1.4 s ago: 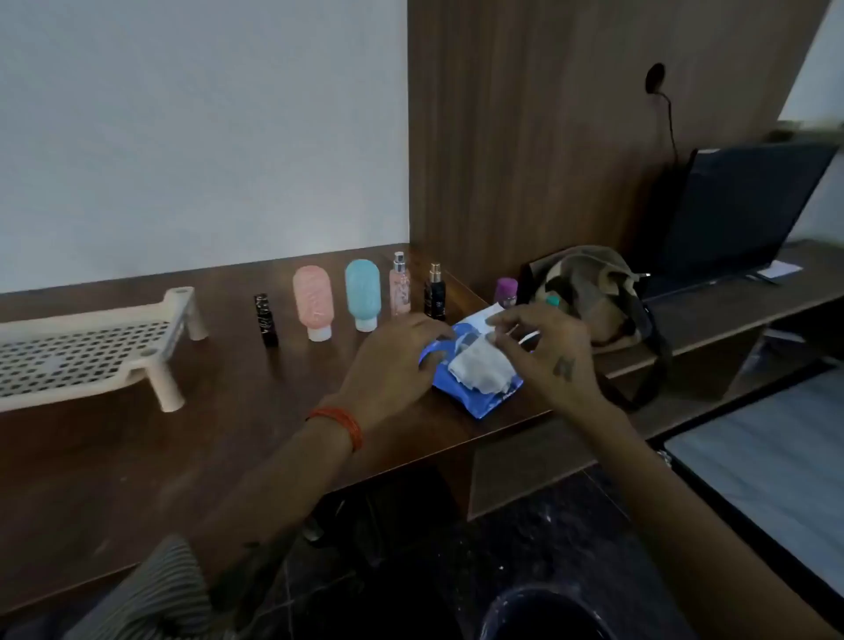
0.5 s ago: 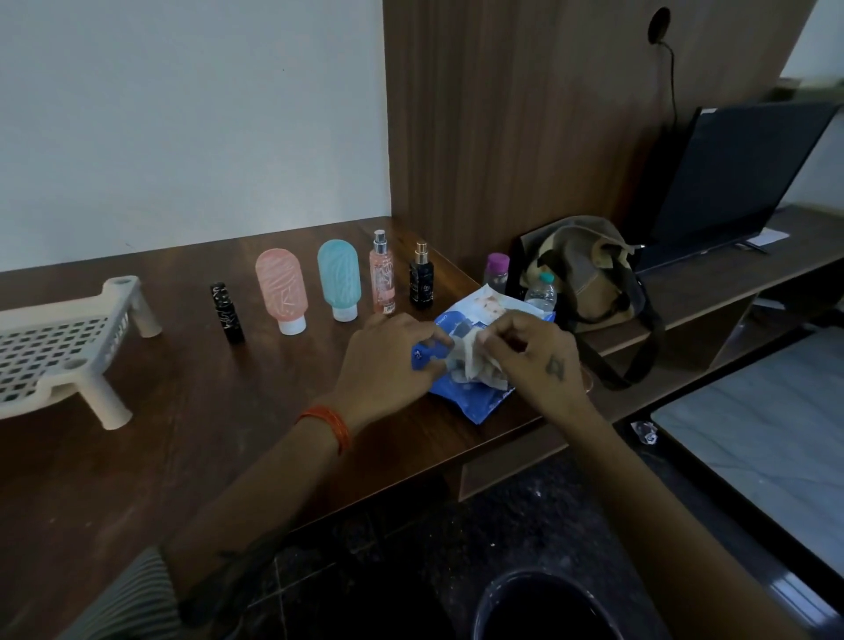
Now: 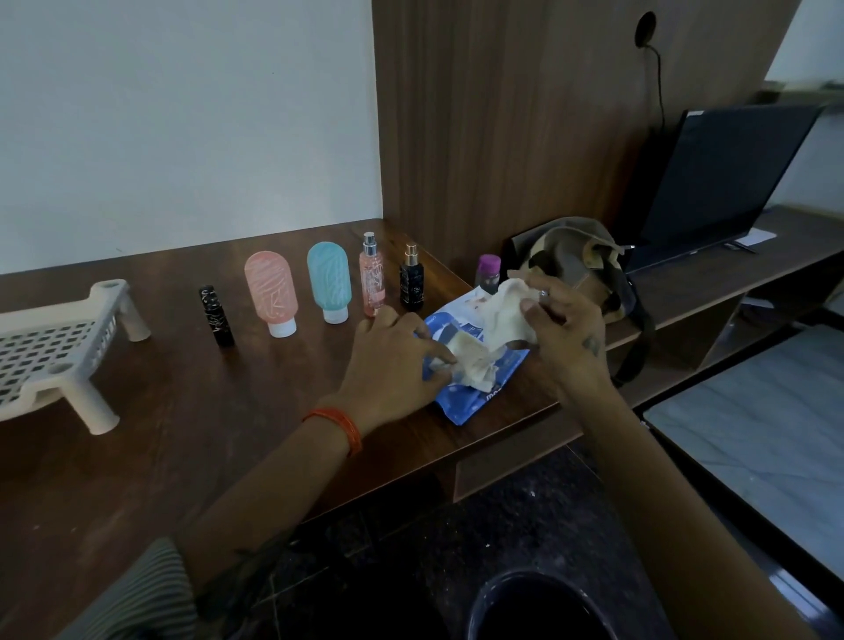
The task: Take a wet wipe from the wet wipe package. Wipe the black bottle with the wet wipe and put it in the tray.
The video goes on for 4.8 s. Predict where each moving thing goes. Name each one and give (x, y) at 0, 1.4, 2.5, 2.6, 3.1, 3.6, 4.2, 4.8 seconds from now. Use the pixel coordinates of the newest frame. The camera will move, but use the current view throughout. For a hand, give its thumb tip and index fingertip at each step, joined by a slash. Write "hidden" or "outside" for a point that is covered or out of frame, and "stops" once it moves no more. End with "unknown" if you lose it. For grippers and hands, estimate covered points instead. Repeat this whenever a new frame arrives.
white wet wipe: (508, 314) (376, 304) (274, 333) (261, 341) (267, 362) (263, 354) (258, 344) (251, 350)
black bottle with gold sprayer: (411, 282) (315, 327) (271, 363) (273, 369) (271, 366) (274, 366) (266, 373) (270, 374)
left hand: (461, 363)/(456, 342) (305, 291)/(305, 280) (253, 318)/(259, 298) (252, 318)/(258, 296) (248, 319)/(257, 304) (252, 321)/(261, 304) stops
right hand: (526, 300)/(511, 278) (394, 306)/(390, 284) (289, 345)/(282, 331) (281, 349)/(269, 339) (284, 361)/(273, 348) unknown

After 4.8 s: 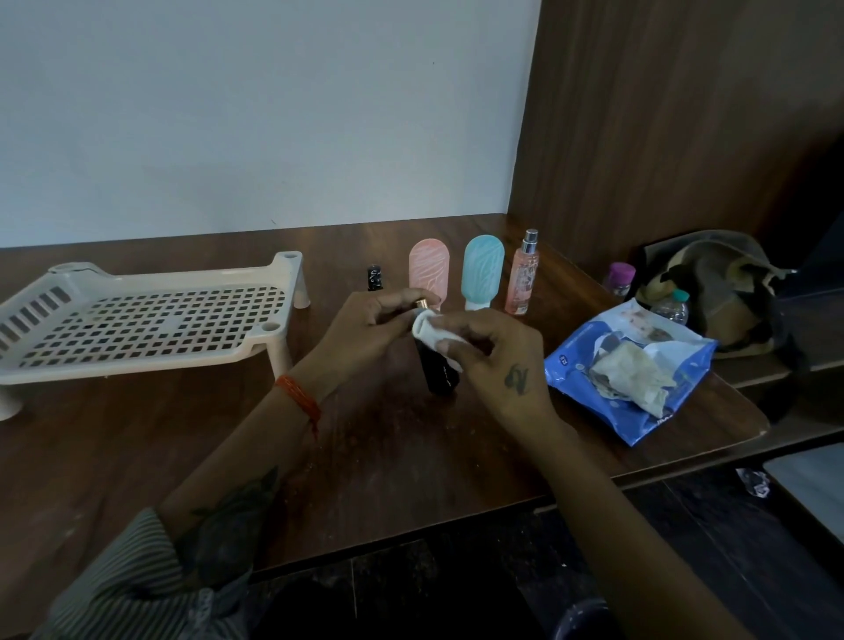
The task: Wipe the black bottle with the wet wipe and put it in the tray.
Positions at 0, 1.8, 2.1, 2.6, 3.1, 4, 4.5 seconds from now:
white wet wipe: (433, 334) (427, 377) (428, 376) (426, 396) (432, 333) (438, 391) (431, 392)
right hand: (444, 333)/(440, 308) (450, 372)/(437, 368) (460, 369)/(440, 365) (453, 405)/(425, 400) (464, 331)/(442, 323) (470, 378)/(442, 379) (456, 390)/(436, 384)

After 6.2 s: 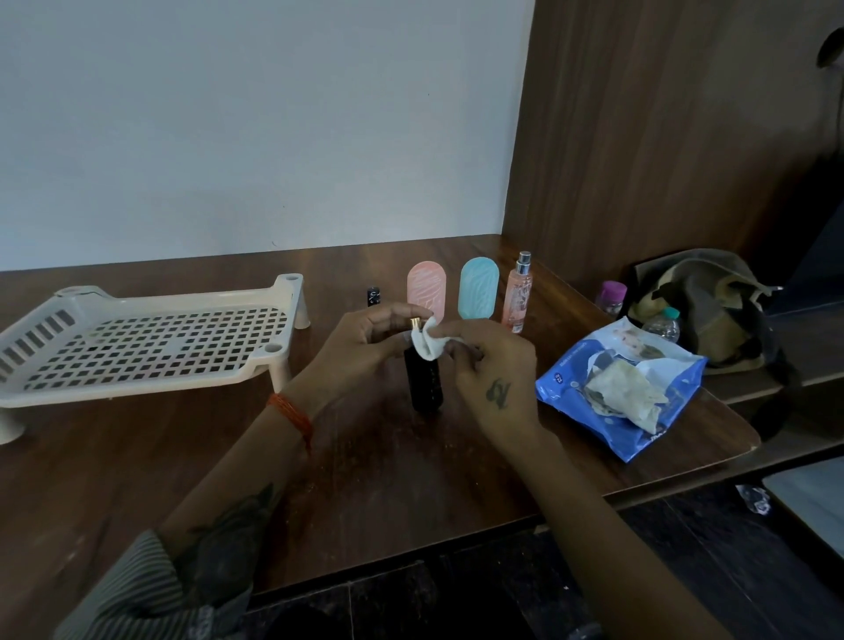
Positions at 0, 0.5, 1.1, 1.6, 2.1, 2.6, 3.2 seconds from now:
white wet wipe: hidden (421, 348) (441, 334) (424, 349) (418, 372) (437, 361) (408, 382)

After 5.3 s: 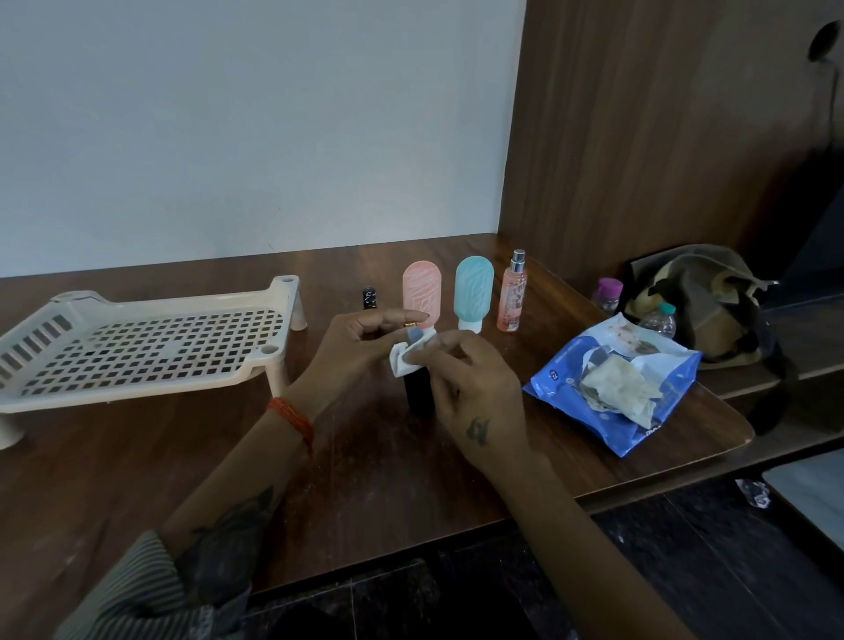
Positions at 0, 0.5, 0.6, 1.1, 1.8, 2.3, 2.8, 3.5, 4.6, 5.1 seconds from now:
white wet wipe: (409, 354) (419, 347) (421, 345) (432, 338) (430, 346) (417, 356) (408, 371) (423, 404) (425, 350) (443, 374)

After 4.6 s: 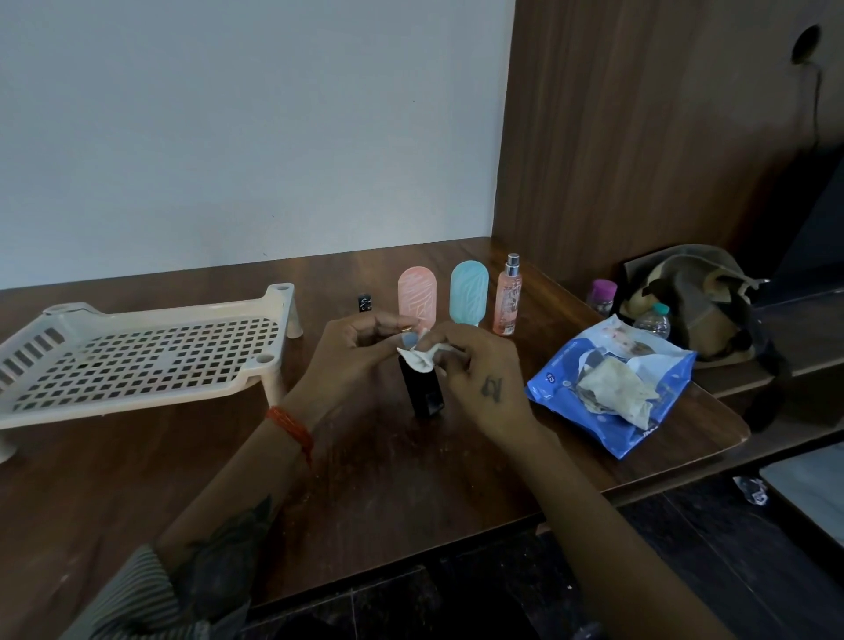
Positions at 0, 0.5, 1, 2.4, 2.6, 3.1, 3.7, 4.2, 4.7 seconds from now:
white wet wipe: (422, 356) (441, 380) (439, 391) (417, 385) (430, 400) (402, 346) (404, 331) (426, 347) (449, 395)
black bottle with gold sprayer: (422, 383) (419, 382) (411, 351) (415, 374) (416, 376) (417, 383) (420, 377) (419, 381) (414, 360)
left hand: (414, 333)/(418, 323) (411, 333)/(423, 320) (388, 305)/(398, 289) (414, 338)/(422, 319) (417, 341)/(426, 319) (425, 369)/(416, 322) (427, 378)/(412, 322) (424, 378)/(413, 323) (414, 353)/(400, 303)
right hand: (444, 346)/(424, 344) (438, 388)/(440, 384) (440, 390)/(439, 379) (431, 387)/(418, 379) (451, 396)/(433, 385) (415, 351)/(384, 333) (419, 319)/(418, 319) (449, 340)/(438, 342) (446, 383)/(450, 378)

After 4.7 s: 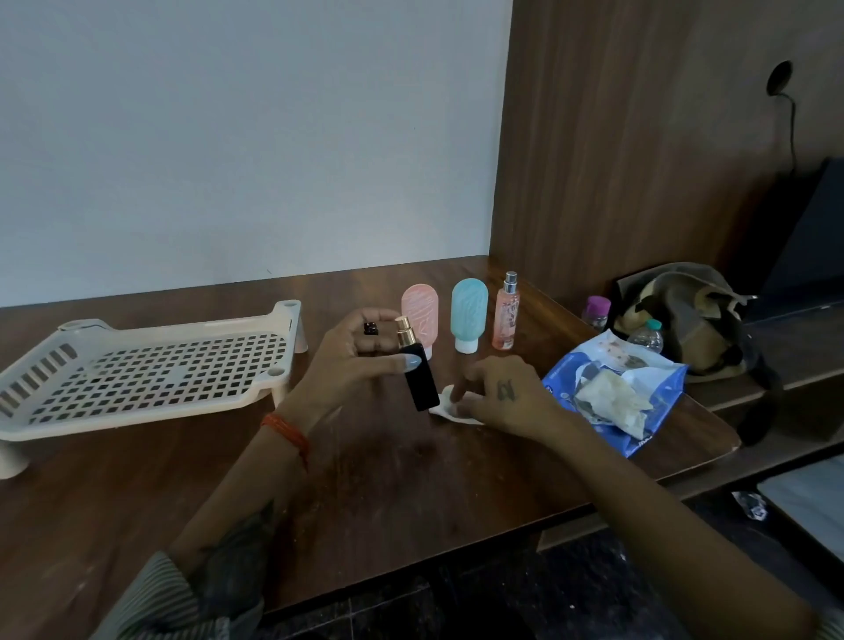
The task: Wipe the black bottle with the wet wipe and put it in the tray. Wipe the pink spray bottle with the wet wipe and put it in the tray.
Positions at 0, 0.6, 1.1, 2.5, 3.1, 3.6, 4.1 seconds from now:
black bottle with gold sprayer: (418, 373) (406, 369) (277, 313) (266, 337) stops
pink spray bottle: (505, 313) (505, 313) (505, 313) (505, 313) (505, 313) (469, 295) (391, 378)
left hand: (418, 366)/(404, 319) (395, 359)/(401, 312) (218, 280)/(231, 272) (249, 262)/(240, 237) (389, 336)/(384, 313) (394, 329)/(394, 308) (385, 329)/(388, 300)
right hand: (449, 396)/(452, 391) (385, 324)/(373, 311) (259, 271)/(264, 257) (289, 276)/(302, 252) (500, 291)/(504, 257) (471, 274)/(474, 243) (382, 355)/(394, 303)

